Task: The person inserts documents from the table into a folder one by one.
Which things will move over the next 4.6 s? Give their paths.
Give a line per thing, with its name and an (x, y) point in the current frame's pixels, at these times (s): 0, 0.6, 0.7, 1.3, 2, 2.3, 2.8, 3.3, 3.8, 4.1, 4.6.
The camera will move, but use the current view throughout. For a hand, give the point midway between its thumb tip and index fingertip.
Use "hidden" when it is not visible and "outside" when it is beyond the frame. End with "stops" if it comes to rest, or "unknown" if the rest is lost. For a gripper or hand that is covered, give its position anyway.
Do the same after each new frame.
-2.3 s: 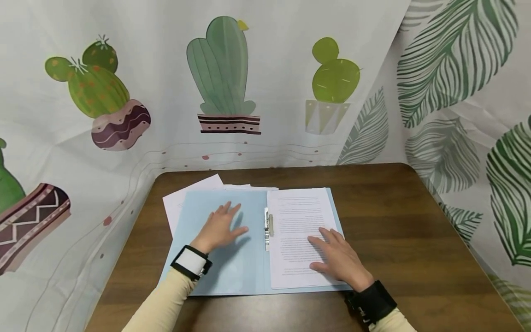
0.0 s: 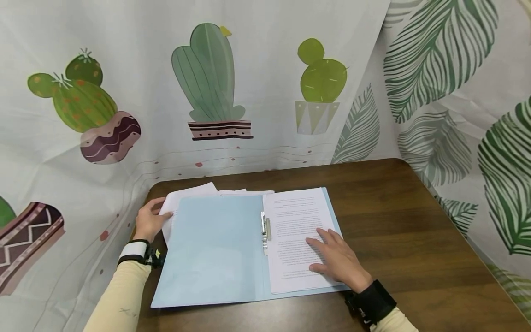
white sheet with printed text: (178, 199) (175, 201) (174, 202) (166, 213) (153, 211) (149, 200) (149, 177) (183, 182) (203, 203) (232, 216) (267, 228)
left hand: (164, 205) (158, 211) (157, 210) (138, 200) (120, 175) (117, 164) (117, 147) (142, 155) (189, 168) (216, 176) (244, 187)

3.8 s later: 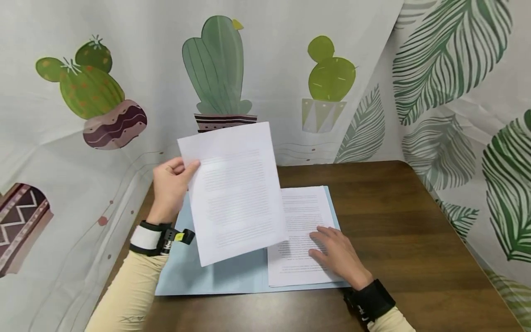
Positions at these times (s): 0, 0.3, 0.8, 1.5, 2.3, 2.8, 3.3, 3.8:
white sheet with printed text: (236, 193) (260, 206) (284, 220) (298, 225) (310, 226) (309, 230) (305, 233) (302, 233)
left hand: (195, 161) (221, 171) (248, 183) (258, 191) (252, 229) (250, 241) (250, 241) unknown
right hand: (307, 243) (312, 232) (323, 219) (327, 227) (338, 227) (337, 229) (332, 231) (327, 230)

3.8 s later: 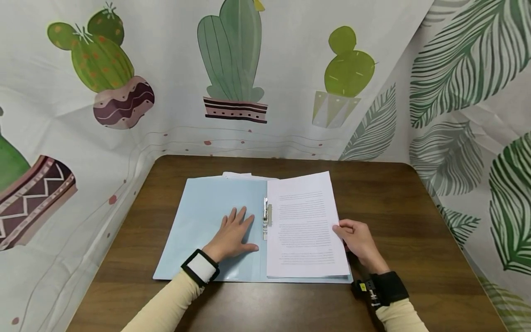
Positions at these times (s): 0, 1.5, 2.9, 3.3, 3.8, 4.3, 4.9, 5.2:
right hand: (329, 226) (313, 234) (313, 236) (315, 223) (309, 187) (272, 171) (254, 176) (253, 178)

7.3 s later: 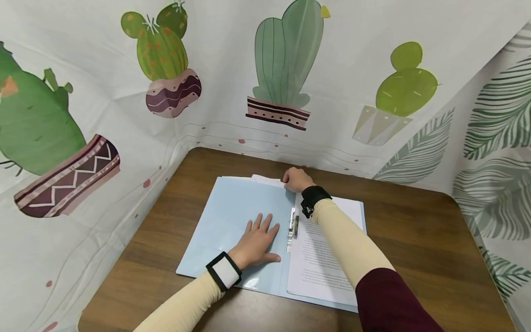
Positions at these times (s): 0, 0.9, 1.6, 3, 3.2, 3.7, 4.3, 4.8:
white sheet with technical drawing: (268, 181) (275, 182) (284, 175) (284, 169) (284, 168) (283, 168) (294, 156) (330, 139)
right hand: (281, 184) (293, 188) (298, 166) (307, 167) (306, 168) (302, 175) (316, 150) (355, 132)

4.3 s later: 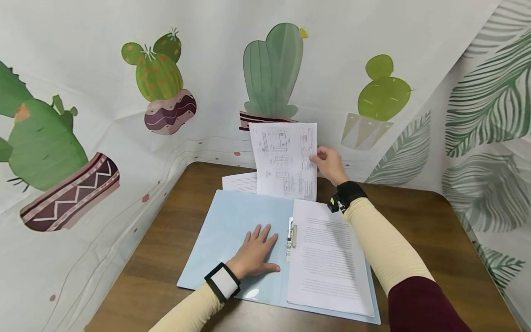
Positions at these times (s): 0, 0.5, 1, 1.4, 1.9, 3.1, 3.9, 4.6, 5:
white sheet with technical drawing: (285, 162) (316, 145) (354, 158) (369, 176) (369, 200) (339, 238) (329, 249) stops
right hand: (306, 156) (341, 137) (379, 149) (394, 169) (393, 190) (361, 226) (352, 233) stops

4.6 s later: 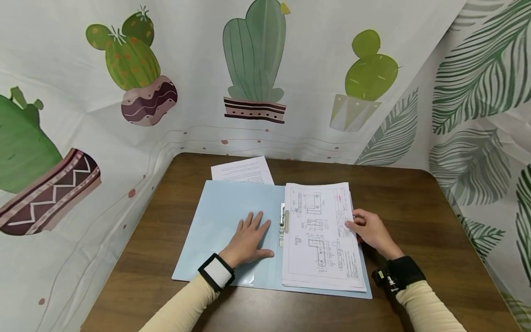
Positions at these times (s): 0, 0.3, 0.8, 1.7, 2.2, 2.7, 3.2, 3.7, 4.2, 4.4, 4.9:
right hand: (342, 219) (342, 219) (343, 216) (342, 222) (341, 223) (342, 225) (342, 224) (345, 195) (317, 165) (308, 161) (290, 163)

